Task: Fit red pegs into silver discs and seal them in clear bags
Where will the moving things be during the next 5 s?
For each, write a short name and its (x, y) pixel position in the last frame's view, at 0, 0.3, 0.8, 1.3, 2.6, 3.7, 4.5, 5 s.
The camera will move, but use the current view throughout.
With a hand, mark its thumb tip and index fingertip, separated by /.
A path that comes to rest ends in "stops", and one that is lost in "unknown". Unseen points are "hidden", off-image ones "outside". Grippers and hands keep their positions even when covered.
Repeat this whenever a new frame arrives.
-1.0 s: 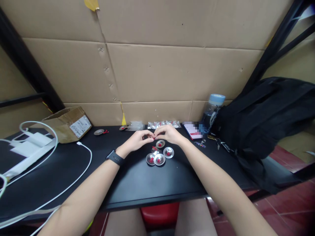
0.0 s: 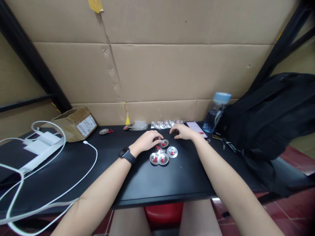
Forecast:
silver disc: (164, 143) (166, 138) (184, 131) hidden hidden hidden hidden hidden
silver disc: (159, 151) (159, 151) (159, 151) (161, 143) (178, 130) hidden hidden hidden
silver disc: (172, 152) (172, 152) (172, 152) (172, 152) (172, 152) (173, 124) hidden hidden
silver disc: (155, 159) (155, 159) (155, 159) (155, 159) (155, 159) (155, 159) (169, 133) (173, 127)
red peg: (163, 144) (157, 142) (147, 138) hidden (147, 139) (147, 139) hidden hidden
red peg: (158, 148) (158, 148) (158, 148) (158, 140) (142, 132) hidden hidden hidden
red peg: (172, 153) (172, 153) (172, 153) (172, 153) (172, 153) (153, 127) hidden hidden
red peg: (156, 159) (156, 159) (156, 159) (156, 159) (156, 159) (156, 159) (154, 153) (147, 132)
left hand: (160, 140)/(162, 140) (163, 139)/(163, 141) (147, 136)/(148, 135) (159, 141)/(159, 142) (146, 134)/(146, 132) (152, 129)/(152, 130) (157, 148)/(155, 151) (148, 131)/(147, 132)
right hand: (175, 138)/(170, 134) (166, 142)/(165, 140) (184, 129)/(182, 129) (175, 131)/(174, 129) (175, 137)/(175, 132) (165, 130)/(169, 124) (163, 141)/(161, 135) (170, 128)/(167, 126)

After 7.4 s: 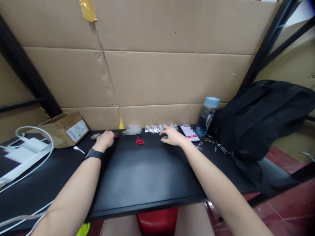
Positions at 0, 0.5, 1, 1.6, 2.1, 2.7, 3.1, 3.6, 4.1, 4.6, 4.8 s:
silver disc: (130, 133) (148, 135) hidden hidden hidden hidden hidden hidden hidden hidden hidden
silver disc: (95, 136) (95, 136) (96, 136) (97, 136) (107, 136) (124, 137) (139, 138) (162, 139) hidden hidden hidden
red peg: (103, 136) (103, 136) (102, 136) (102, 136) (109, 137) (125, 140) (142, 142) (117, 145) (141, 139) hidden hidden
right hand: (161, 141)/(159, 137) (146, 140)/(144, 136) unknown

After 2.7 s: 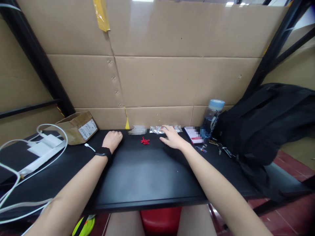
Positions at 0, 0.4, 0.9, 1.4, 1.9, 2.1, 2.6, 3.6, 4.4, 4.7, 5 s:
silver disc: (132, 136) (145, 137) (167, 139) hidden hidden hidden hidden hidden hidden hidden hidden
red peg: (132, 139) (148, 141) (124, 144) (147, 139) hidden hidden hidden hidden hidden hidden hidden
left hand: (118, 136)/(119, 138) (145, 139)/(142, 135) (122, 145)/(125, 145) (146, 138)/(148, 137) (140, 147)/(137, 140) (142, 148)/(138, 141) (141, 152)/(138, 143) (148, 137)/(148, 139) (162, 138)/(162, 137) stops
right hand: (162, 138)/(159, 131) (152, 146)/(149, 134) (168, 142)/(168, 137) (171, 143)/(169, 139) (171, 152)/(177, 141) (171, 157)/(178, 145) (170, 155)/(177, 144) (171, 142)/(169, 136) (161, 142)/(163, 134) stops

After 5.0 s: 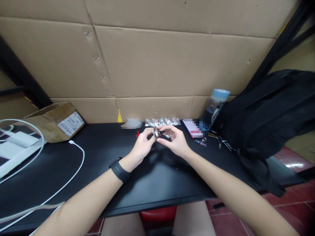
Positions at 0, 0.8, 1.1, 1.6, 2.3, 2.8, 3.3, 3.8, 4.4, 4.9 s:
silver disc: (156, 132) (160, 133) (160, 134) (159, 135) (159, 137) (157, 143) (156, 147) stops
red peg: hidden (158, 133) (159, 133) (160, 132) (164, 134) (157, 141) (157, 145) stops
red peg: hidden hidden hidden hidden hidden hidden (142, 137) (144, 136) (155, 132) (155, 132)
left hand: (161, 133)/(161, 132) (159, 133)/(158, 135) (160, 134)/(159, 136) (162, 134)/(161, 137) (164, 138)/(163, 135) (158, 140)/(158, 142) (140, 140)/(141, 137) (141, 136)/(143, 137) (154, 133)/(155, 132) (156, 133)/(157, 133)
right hand: (158, 141)/(160, 132) (161, 138)/(160, 135) (162, 137)/(161, 134) (163, 133)/(162, 136) (169, 131)/(168, 133) (167, 137)/(166, 132) (168, 135)/(167, 128) (165, 135)/(165, 129) (161, 137)/(161, 127) (158, 141)/(159, 131)

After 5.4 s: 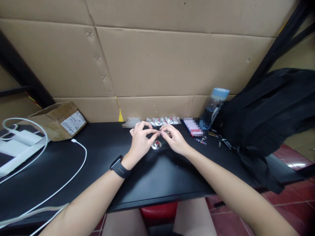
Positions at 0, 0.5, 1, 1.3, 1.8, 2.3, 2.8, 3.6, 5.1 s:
silver disc: (157, 145) (157, 144) (157, 144) (160, 137) (161, 135) (168, 130) (170, 130) (174, 146) hidden
silver disc: (161, 132) (161, 138) (169, 145) (169, 135) (168, 135) (172, 130) (174, 130) (177, 146) hidden
clear plastic bag: hidden hidden hidden hidden hidden hidden (164, 146) (162, 142) (160, 139)
red peg: (157, 144) (157, 143) (156, 142) (156, 140) (158, 136) (164, 131) (168, 132) (174, 145) hidden
red peg: (160, 132) (162, 138) (170, 141) (165, 134) hidden hidden hidden hidden hidden
left hand: (158, 133)/(158, 134) (162, 142)/(162, 135) (155, 141)/(158, 143) (159, 136)/(159, 135) (153, 132)/(153, 131) (128, 123)/(128, 123) (162, 144)/(163, 144) (163, 160)/(172, 154) (156, 140)/(157, 134)
right hand: (162, 132)/(161, 135) (165, 136)/(166, 138) (171, 145)/(170, 146) (162, 137)/(164, 137) (160, 139)/(161, 131) (165, 135)/(166, 127) (169, 136)/(168, 127) (174, 155)/(176, 149) (165, 139)/(161, 133)

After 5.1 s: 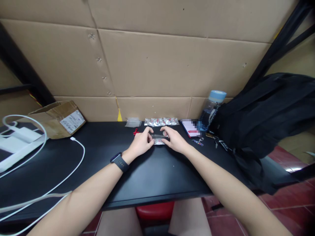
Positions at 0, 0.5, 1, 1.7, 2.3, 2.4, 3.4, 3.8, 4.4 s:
silver disc: hidden hidden hidden (167, 128) (156, 131) (156, 131) (156, 135) (158, 146) (158, 146)
clear plastic bag: (158, 139) (158, 136) (167, 121) stops
red peg: hidden hidden (140, 135) (147, 131) (154, 130) (154, 130) (158, 134) (160, 145) (160, 145)
left hand: (153, 140)/(155, 134) (150, 136)/(151, 132) (140, 136)/(141, 134) (145, 132)/(146, 132) (153, 130)/(154, 131) (153, 130)/(154, 131) (158, 136)/(158, 133) (141, 137)/(141, 136) (142, 132)/(142, 135)
right hand: (163, 139)/(159, 133) (161, 133)/(160, 132) (167, 121)/(166, 118) (164, 134)/(164, 128) (155, 138)/(157, 127) (155, 139)/(157, 127) (160, 133)/(159, 135) (162, 138)/(162, 138) (166, 134)/(166, 130)

